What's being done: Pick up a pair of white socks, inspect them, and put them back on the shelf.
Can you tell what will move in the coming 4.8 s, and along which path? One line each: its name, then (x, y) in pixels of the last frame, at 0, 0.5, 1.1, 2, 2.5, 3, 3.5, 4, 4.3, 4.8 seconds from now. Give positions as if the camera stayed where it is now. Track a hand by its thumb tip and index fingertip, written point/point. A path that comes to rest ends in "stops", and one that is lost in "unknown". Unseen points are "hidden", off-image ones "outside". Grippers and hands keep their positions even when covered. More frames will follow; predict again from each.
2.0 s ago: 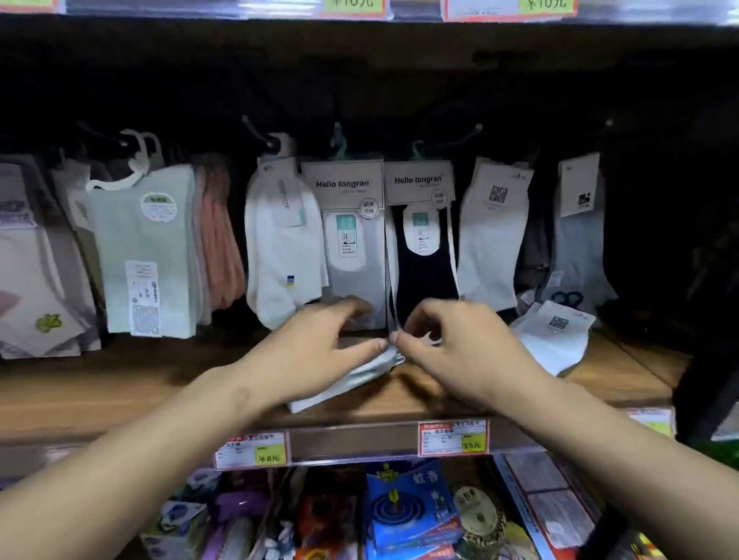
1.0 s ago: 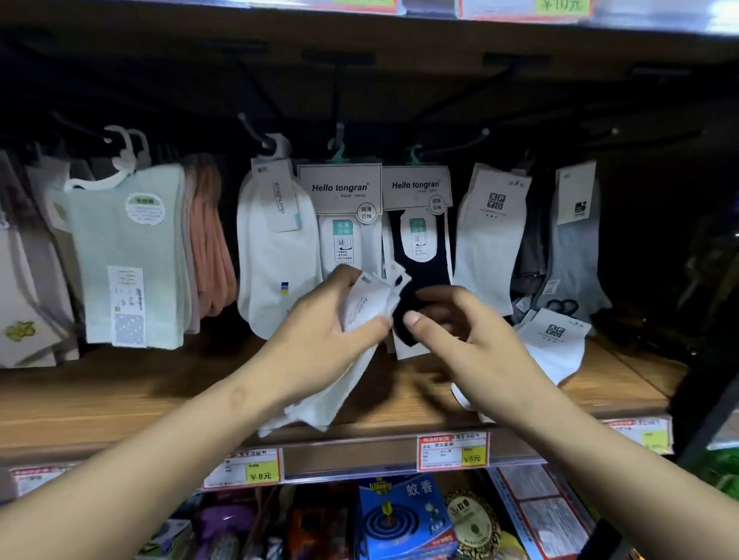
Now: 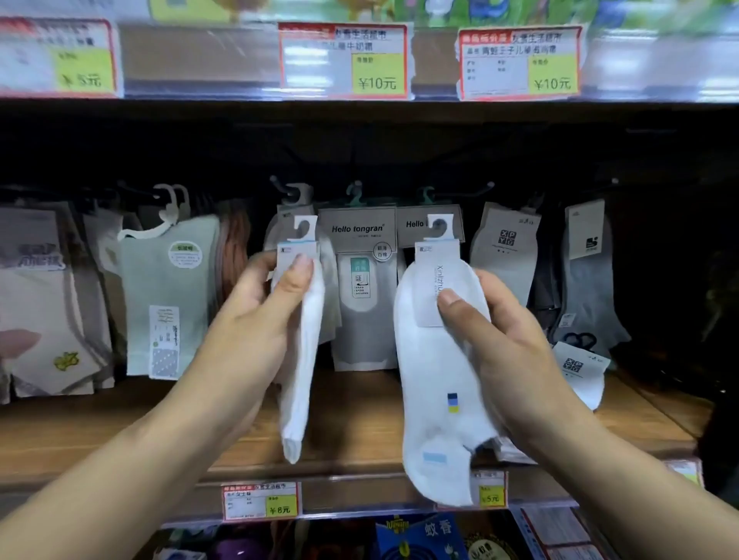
white ankle socks with blue-trimmed label: (300, 341) (313, 303) (301, 289) (298, 288) (290, 280) hidden hidden hidden hidden hidden
white ankle socks with blue-yellow logo: (439, 364) (397, 349) (360, 354) (344, 350) (335, 317) (306, 290) stops
left hand: (305, 255)/(315, 249) (306, 261)/(313, 243) (294, 243)/(290, 226) (290, 248)/(281, 234) (267, 241)/(267, 201) (234, 250)/(241, 206) (249, 256)/(254, 215) (266, 277)/(274, 235) (277, 286)/(285, 254) (491, 334)/(493, 328)
right hand: (447, 295)/(429, 285) (409, 294)/(397, 268) (377, 309)/(358, 289) (357, 299)/(338, 279) (350, 274)/(345, 241) (317, 242)/(319, 194) (310, 258)/(309, 213) (309, 296)/(309, 264) (344, 302)/(352, 278) (497, 338)/(500, 306)

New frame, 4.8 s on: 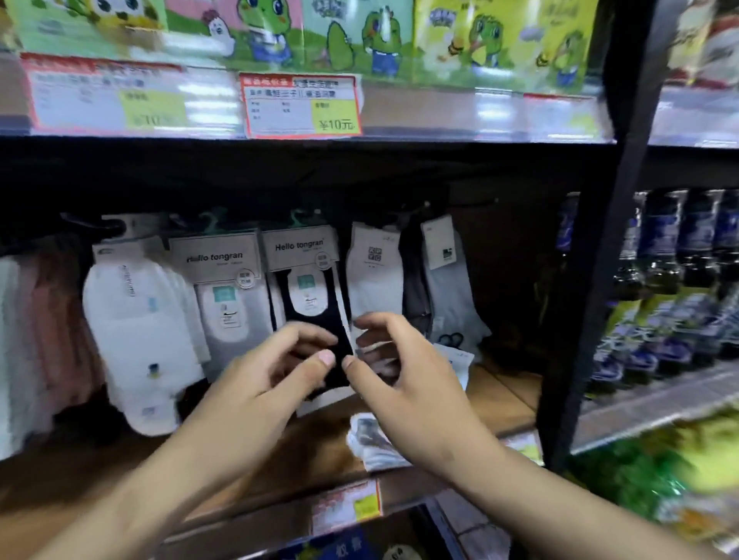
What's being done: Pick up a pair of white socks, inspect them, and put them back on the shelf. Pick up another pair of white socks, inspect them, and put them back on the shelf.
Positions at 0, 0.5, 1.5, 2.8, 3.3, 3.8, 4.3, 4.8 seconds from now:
white socks with XPYG label: (410, 410) (410, 405) (418, 399) (432, 348) (398, 287) (374, 294) (381, 261) (381, 261)
white socks with XPYG label: hidden (396, 416) (394, 407) (332, 377) (331, 374) (334, 372) (356, 375) (393, 354)
left hand: (334, 353)/(340, 346) (421, 342)/(413, 341) (410, 330)/(423, 339) (336, 276)/(331, 259) (331, 288)/(325, 265) (331, 289)/(323, 268) (360, 295)/(369, 277) (392, 274)/(410, 270)
right hand: (347, 355)/(351, 323) (441, 366)/(455, 345) (437, 362)/(459, 335) (432, 296)/(444, 268) (409, 261)/(415, 244) (384, 268)/(390, 249) (401, 283)/(398, 279) (487, 269)/(474, 271)

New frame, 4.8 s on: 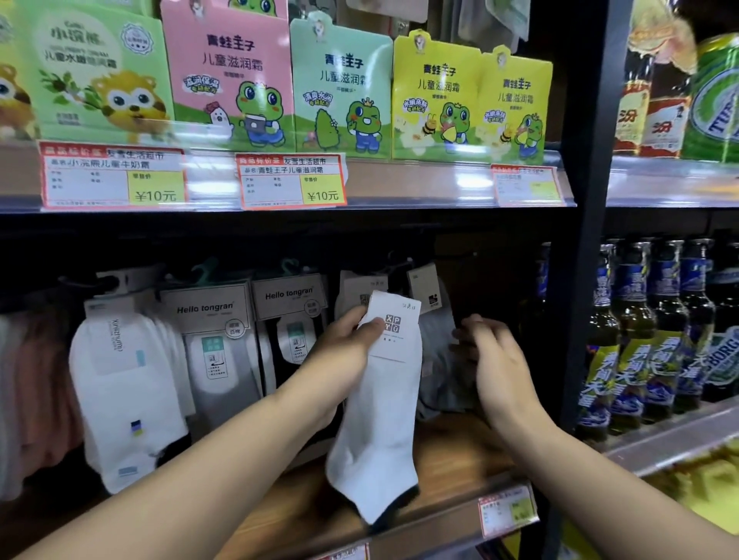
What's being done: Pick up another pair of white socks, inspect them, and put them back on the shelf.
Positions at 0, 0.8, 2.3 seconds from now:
white socks with XPYG label: (381, 404) (369, 358) (377, 360)
left hand: (379, 322)/(396, 318) (365, 293)/(369, 282) (353, 332)/(347, 356)
right hand: (471, 317)/(458, 319) (460, 339)/(440, 349) (441, 365)/(422, 400)

